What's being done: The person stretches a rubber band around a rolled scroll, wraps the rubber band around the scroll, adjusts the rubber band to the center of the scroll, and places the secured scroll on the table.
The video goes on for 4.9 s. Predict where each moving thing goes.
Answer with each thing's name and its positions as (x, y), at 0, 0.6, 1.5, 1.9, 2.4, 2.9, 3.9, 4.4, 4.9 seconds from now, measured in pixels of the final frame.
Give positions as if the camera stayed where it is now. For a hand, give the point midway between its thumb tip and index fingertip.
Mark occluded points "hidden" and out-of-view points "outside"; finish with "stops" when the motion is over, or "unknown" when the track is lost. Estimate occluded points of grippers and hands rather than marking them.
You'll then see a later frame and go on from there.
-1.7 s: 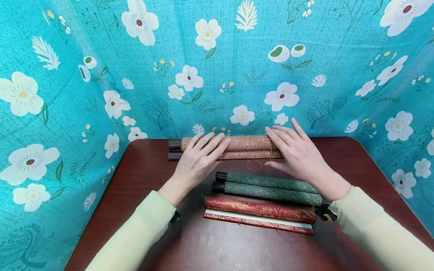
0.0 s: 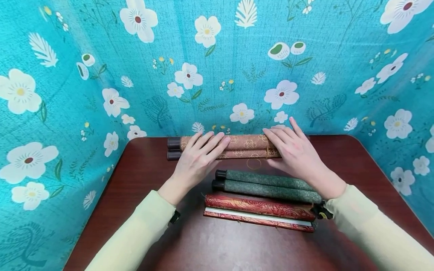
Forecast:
brown patterned scroll: (238, 147) (237, 148) (241, 149) (241, 150) (243, 152) (242, 153) (245, 154) stops
yellow rubber band: (267, 147) (265, 148) (263, 151) (263, 151) (261, 155) (259, 155) (256, 155) stops
left hand: (230, 150) (229, 151) (230, 152) (231, 153) (234, 154) (232, 155) (235, 156) stops
right hand: (269, 146) (268, 147) (263, 150) (266, 151) (259, 152) (266, 154) (261, 154) (255, 152) (257, 152)

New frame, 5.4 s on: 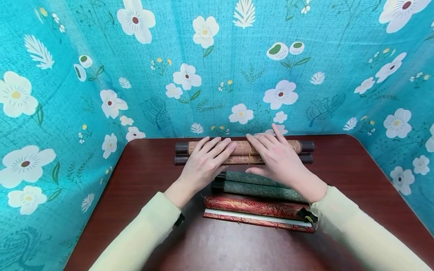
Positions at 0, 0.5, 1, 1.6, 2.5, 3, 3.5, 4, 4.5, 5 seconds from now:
brown patterned scroll: (244, 152) (244, 152) (245, 154) (243, 154) (240, 154) (220, 151) (206, 148) (209, 145) (224, 143) (229, 143)
yellow rubber band: (249, 154) (248, 154) (246, 155) (244, 155) (238, 154) (220, 152) (205, 148) (209, 146) (224, 144) (229, 144)
left hand: (235, 157) (235, 157) (235, 158) (235, 159) (230, 158) (213, 156) (200, 151) (205, 147) (220, 145) (225, 145)
right hand: (251, 154) (248, 154) (246, 155) (248, 156) (249, 156) (257, 157) (259, 166) (258, 172) (260, 175) (262, 176)

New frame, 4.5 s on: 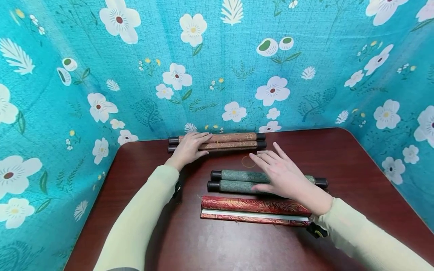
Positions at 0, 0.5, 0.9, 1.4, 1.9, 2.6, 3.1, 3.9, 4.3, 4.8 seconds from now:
brown patterned scroll: (217, 142) (223, 142) stops
left hand: (214, 144) (219, 144) (221, 145) (221, 143) (216, 139) (210, 154) (206, 162) (210, 170) (212, 174) (214, 178)
right hand: (255, 173) (256, 174) (261, 176) (260, 176) (260, 172) (259, 171) (258, 169) (257, 163) (257, 167) (257, 168)

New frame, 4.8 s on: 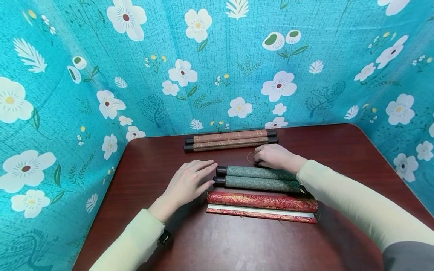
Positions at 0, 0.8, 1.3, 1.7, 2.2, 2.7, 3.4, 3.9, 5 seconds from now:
yellow rubber band: (254, 157) (251, 158) (252, 152) (245, 153) (242, 158) stops
left hand: (219, 173) (221, 174) (226, 168) (232, 159) (242, 156) (243, 161) stops
right hand: (263, 164) (262, 161) (263, 154) (258, 154) (255, 159) (256, 160) (253, 160) (252, 161) (247, 165)

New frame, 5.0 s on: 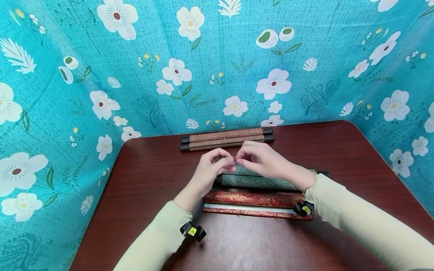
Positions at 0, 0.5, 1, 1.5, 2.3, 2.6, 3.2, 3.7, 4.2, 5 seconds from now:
green patterned scroll: (268, 179) (268, 179) (268, 179) (268, 179) (268, 179) (268, 179) (268, 177) (268, 177) (269, 173) (273, 153)
yellow rubber band: (235, 160) (233, 163) (230, 165) (227, 161) (220, 154) (219, 150) (221, 148) (219, 149) (214, 152) (206, 152)
left hand: (236, 159) (230, 155) (235, 159) (235, 154) (227, 149) (227, 146) (228, 145) (227, 146) (222, 149) (212, 149)
right hand: (242, 163) (241, 163) (243, 163) (244, 169) (256, 176) (266, 177) (272, 178) (272, 178) (273, 173) (280, 154)

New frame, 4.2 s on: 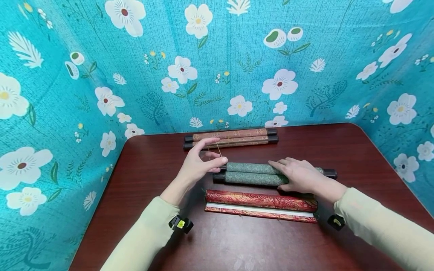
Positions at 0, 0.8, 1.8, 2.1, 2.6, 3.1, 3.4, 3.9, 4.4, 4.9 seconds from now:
green patterned scroll: (274, 175) (279, 154) (273, 158) (273, 158) (272, 159) (271, 156) (270, 154) (270, 151) (270, 147) (267, 146)
left hand: (227, 149) (217, 149) (226, 149) (229, 153) (228, 156) (220, 149) (223, 153) (224, 151) (228, 155) (232, 162)
right hand: (277, 175) (285, 155) (279, 158) (278, 158) (277, 159) (275, 157) (273, 155) (272, 152) (270, 148) (268, 147)

